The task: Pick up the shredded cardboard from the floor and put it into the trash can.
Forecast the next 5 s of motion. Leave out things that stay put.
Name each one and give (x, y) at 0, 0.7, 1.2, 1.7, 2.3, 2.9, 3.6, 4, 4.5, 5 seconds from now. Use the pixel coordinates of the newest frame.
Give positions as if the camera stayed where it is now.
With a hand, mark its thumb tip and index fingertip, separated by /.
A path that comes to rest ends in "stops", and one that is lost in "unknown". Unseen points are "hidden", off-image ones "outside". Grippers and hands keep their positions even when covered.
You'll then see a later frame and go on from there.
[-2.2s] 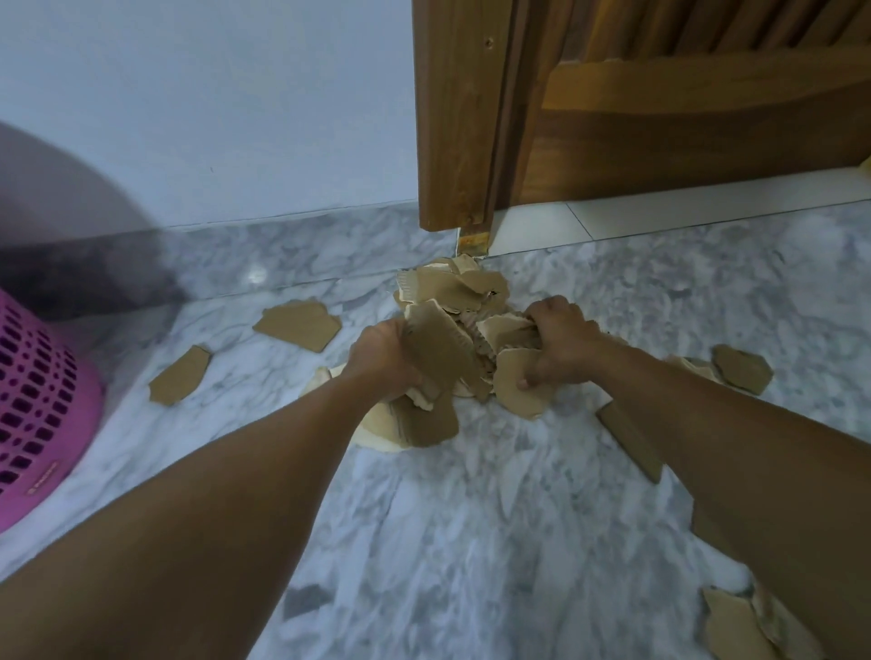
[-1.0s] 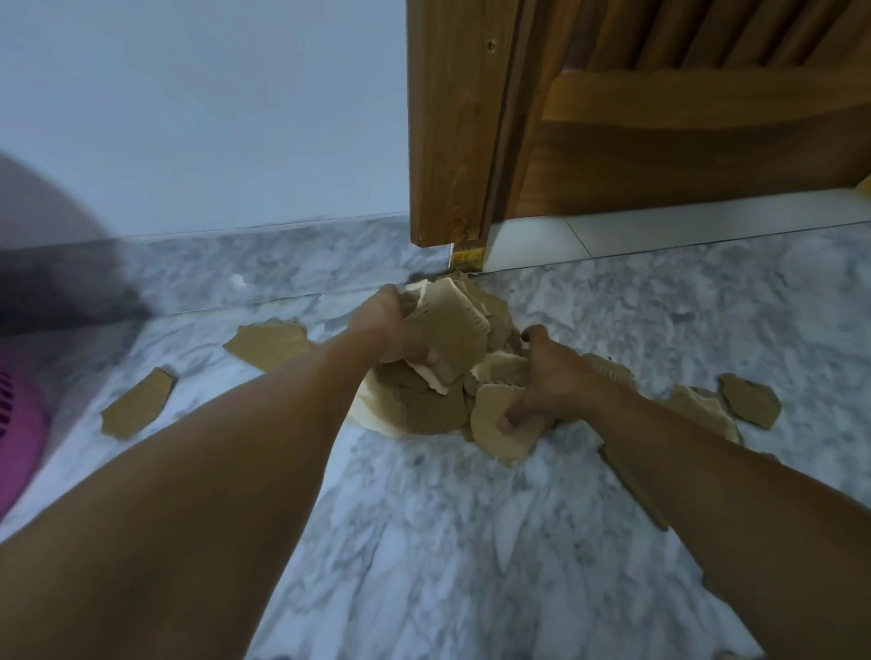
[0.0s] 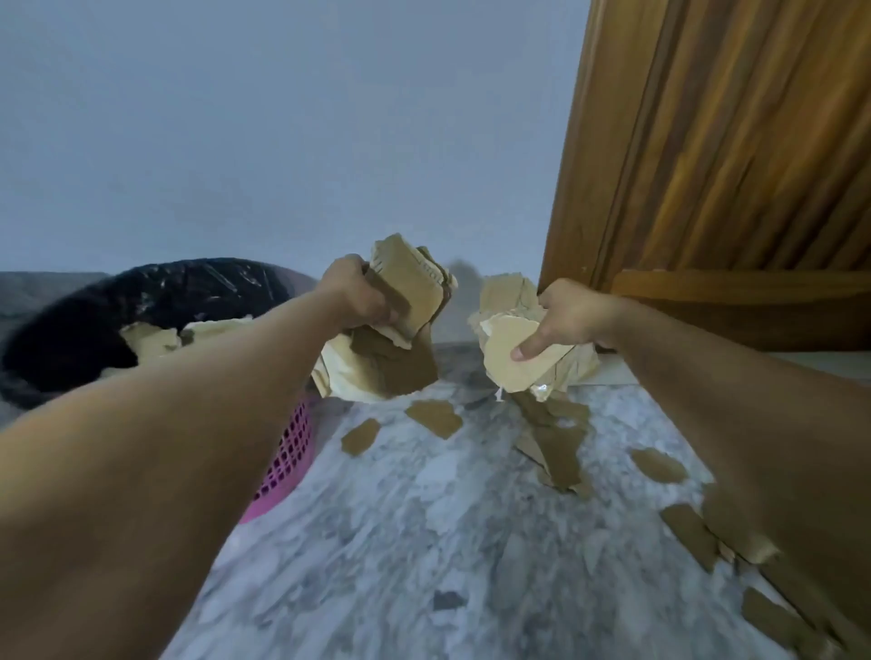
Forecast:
bunch of torn cardboard pieces: (389, 321) (116, 307) (133, 360) hidden hidden hidden hidden hidden hidden hidden
bunch of torn cardboard pieces: (524, 343) (210, 282) (255, 348) (255, 348) (255, 348) hidden hidden hidden hidden hidden
small stack of brown cardboard scraps: (434, 418) (434, 418) (434, 418) (434, 418) (434, 418) (434, 418) (440, 419) (437, 423) (447, 431) (542, 468)
bunch of pointed cardboard scraps: (555, 442) (555, 442) (555, 442) (555, 442) (555, 442) (542, 431) (530, 399) (520, 402) (525, 408) (640, 438)
left hand: (398, 313)/(374, 279) (116, 270)/(65, 259) (44, 357)/(26, 358) (215, 315)/(191, 298) (441, 359)/(435, 341) (390, 439)/(375, 415) (442, 415)/(440, 409) (450, 419)/(426, 398) (443, 414)/(436, 413) (548, 463)/(534, 441)
right hand: (506, 359)/(537, 329) (200, 240)/(260, 245) (280, 318)/(286, 311) (367, 299)/(393, 312) (549, 388)/(559, 391) (530, 464)/(558, 453) (533, 410)/(550, 394) (517, 410)/(552, 377) (522, 423)/(533, 404) (636, 453)/(655, 449)

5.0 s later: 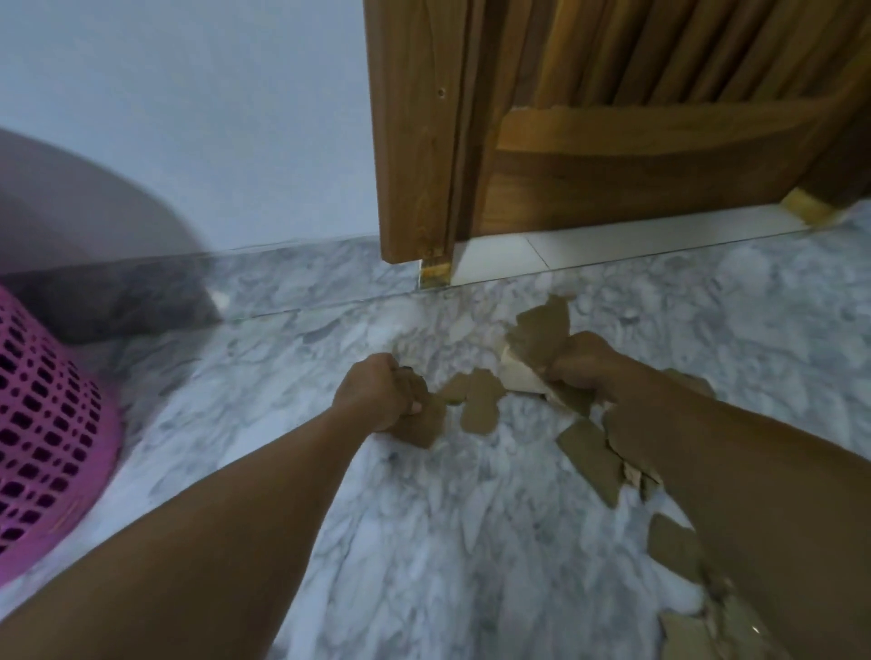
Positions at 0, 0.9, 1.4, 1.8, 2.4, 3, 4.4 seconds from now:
pink trash can with black liner: (44, 429) (44, 429) (44, 429) (44, 429) outside (251, 331) (425, 293)
small stack of brown cardboard scraps: (416, 412) (481, 432) (323, 302) outside (273, 230) stops
bunch of pointed cardboard scraps: (540, 351) (539, 365) (444, 271) (229, 122) (391, 196) stops
left hand: (421, 408)/(403, 378) (504, 406)/(485, 406) (285, 309)/(273, 285) outside outside outside outside/(849, 618)
right hand: (535, 372)/(558, 361) (553, 389)/(568, 379) (447, 312)/(443, 282) outside outside (386, 204)/(392, 187) outside

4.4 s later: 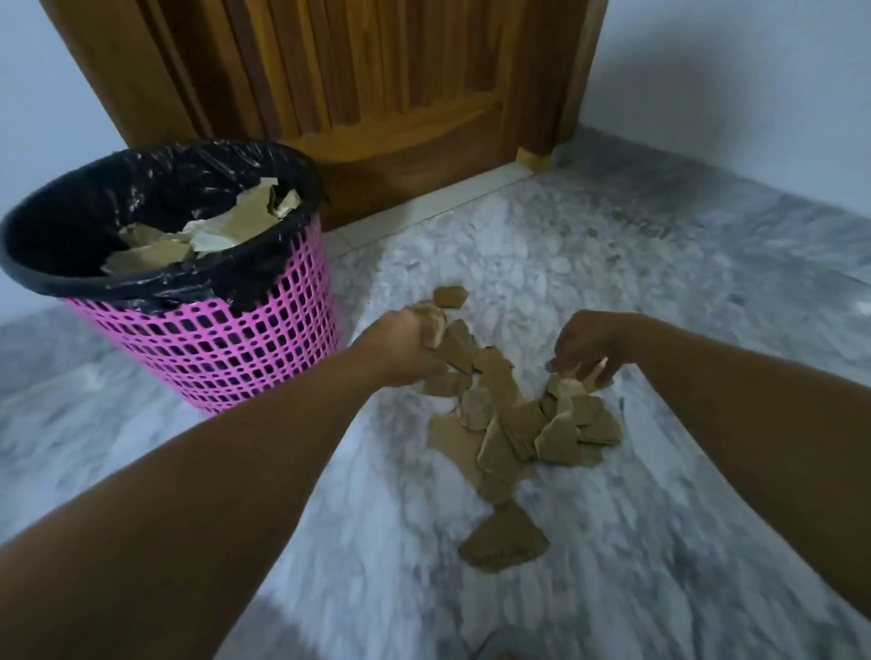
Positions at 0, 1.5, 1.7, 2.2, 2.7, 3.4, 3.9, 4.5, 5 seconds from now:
bunch of torn cardboard pieces: (487, 395) (467, 391) (479, 386) (479, 389) (463, 386) (371, 138) (131, 195) (141, 218) (149, 236)
bunch of torn cardboard pieces: (574, 425) (558, 378) (569, 376) (572, 378) (567, 371) (492, 165) (234, 151) (239, 189) (244, 217)
left hand: (448, 359)/(434, 349) (446, 411)/(451, 388) (454, 401)/(472, 365) (464, 402)/(478, 362) (447, 398)/(444, 384) (361, 168)/(343, 129) (139, 202)/(112, 174) (292, 182)/(302, 164) (452, 421)/(450, 378)
right hand: (550, 372)/(568, 366) (548, 390)/(564, 369) (560, 387)/(576, 370) (565, 389)/(577, 370) (558, 383)/(571, 363) (466, 180)/(504, 162) (213, 157)/(262, 131) (411, 203)/(423, 201) (538, 429)/(549, 407)

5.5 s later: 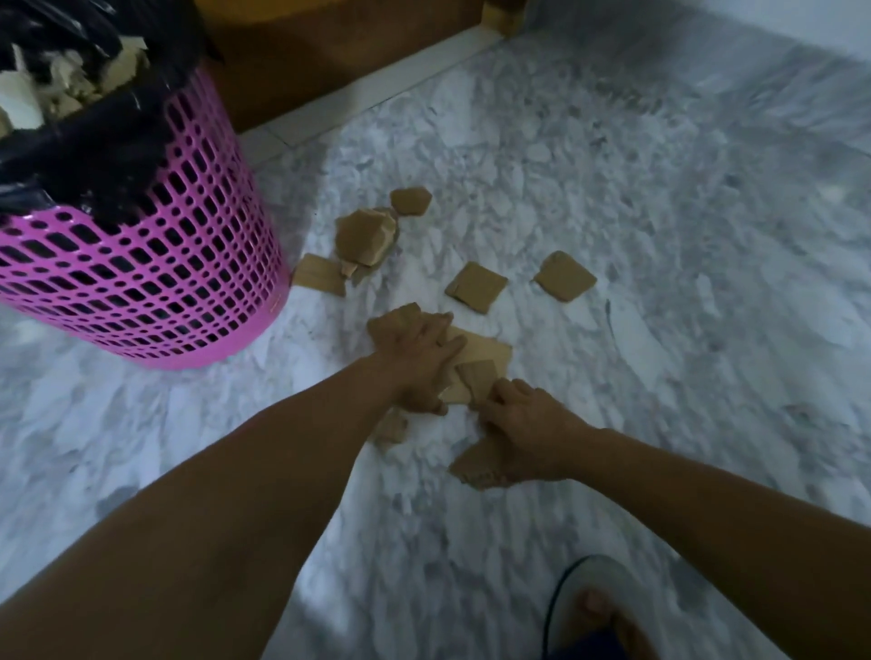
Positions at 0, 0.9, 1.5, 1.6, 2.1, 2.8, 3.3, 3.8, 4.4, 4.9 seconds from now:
large flat cardboard piece with scraps: (460, 365) (430, 349) (416, 335) (416, 333) (403, 327) (379, 214) outside outside stops
small stack of brown cardboard scraps: (483, 460) (462, 357) (468, 288) (490, 272) (541, 282) (498, 203) outside (101, 93) stops
left hand: (448, 409)/(462, 328) (423, 386)/(414, 310) (405, 343)/(381, 300) (412, 351)/(383, 301) (410, 351)/(344, 282) (378, 229)/(333, 177) outside outside (199, 92)/(160, 60) (378, 431)/(396, 386)
right hand: (497, 473)/(478, 411) (465, 371)/(474, 342) (462, 282)/(487, 265) (485, 254)/(520, 244) (528, 254)/(562, 267) (483, 201)/(493, 193) outside outside (302, 125)/(336, 124) (424, 292)/(444, 287)

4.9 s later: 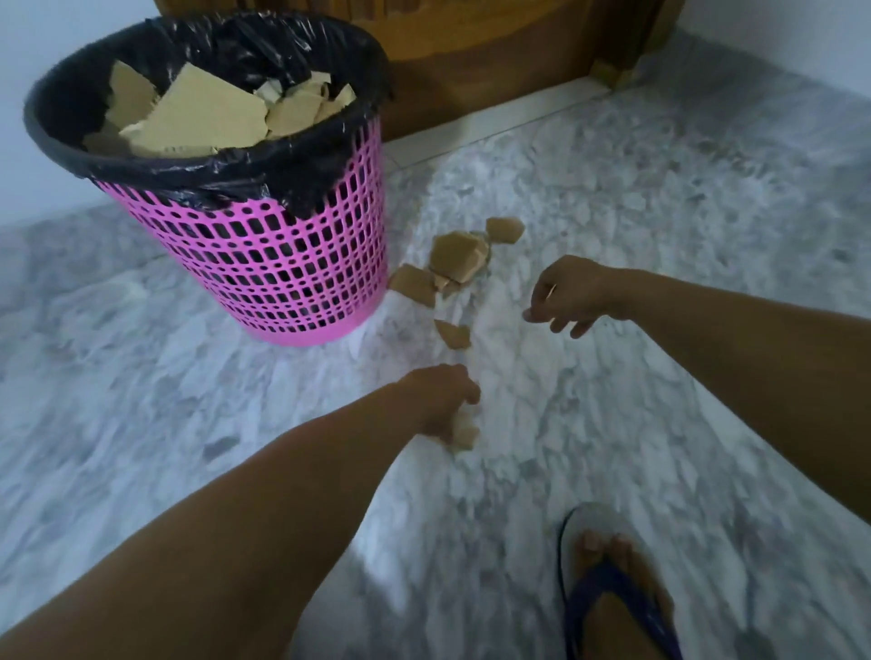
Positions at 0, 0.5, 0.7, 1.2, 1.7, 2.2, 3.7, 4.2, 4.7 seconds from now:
handful of small cardboard scraps: (460, 430) (462, 351) (464, 339) (443, 309) (445, 309) (448, 309) outside (200, 152) hidden
rounded bunch of cardboard scraps: (459, 257) (459, 257) (459, 257) (459, 257) (448, 263) (445, 262) outside (277, 93) (260, 141)
left hand: (454, 435)/(474, 397) (453, 345)/(462, 342) (455, 335)/(461, 330) (444, 292)/(434, 266) (440, 296)/(431, 296) (441, 303)/(439, 291) outside (211, 104)/(117, 31) (259, 206)/(207, 179)
right hand: (522, 315)/(539, 313) (503, 300)/(516, 301) (493, 287)/(509, 295) (467, 252)/(496, 225) (456, 268)/(472, 240) (446, 232)/(472, 234) outside (244, 18)/outside (309, 194)/(252, 137)

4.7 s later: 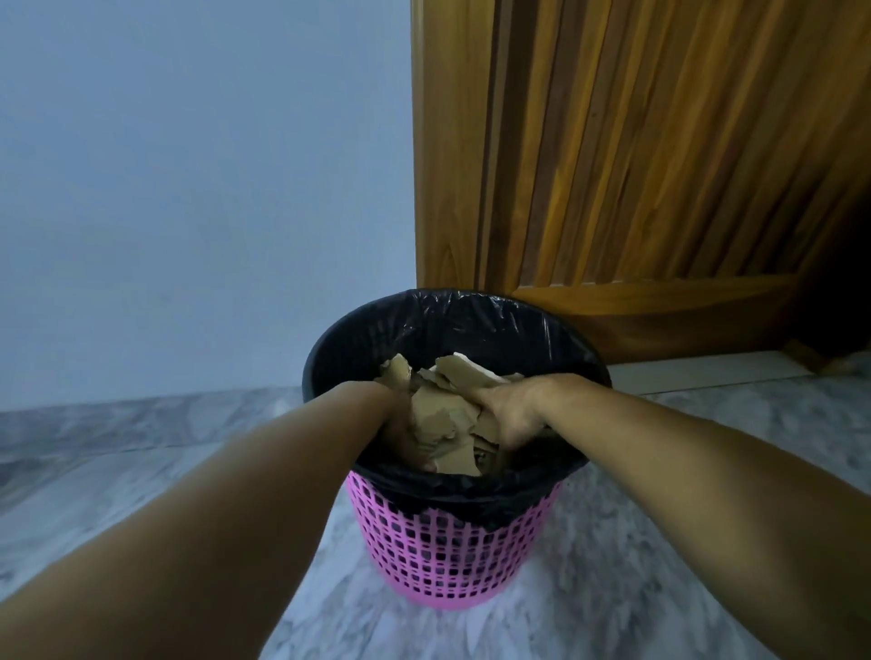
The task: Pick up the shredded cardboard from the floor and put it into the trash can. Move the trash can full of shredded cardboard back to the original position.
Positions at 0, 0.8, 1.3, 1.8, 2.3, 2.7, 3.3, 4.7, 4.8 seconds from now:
pink trash can with black liner: (453, 452) (453, 452) (453, 452) (453, 452) (453, 452) (457, 425) (452, 416) hidden hidden
left hand: (441, 474)/(399, 410) (415, 467)/(432, 370) (409, 459)/(421, 387) (411, 445)/(402, 411) (408, 393)/(352, 322) (380, 366)/(334, 328) (354, 365)/(321, 330) unknown
right hand: (490, 470)/(452, 390) (505, 455)/(453, 384) (508, 446)/(456, 403) (498, 427)/(482, 396) (566, 392)/(569, 316) (556, 378)/(588, 320) (568, 386)/(595, 352) unknown

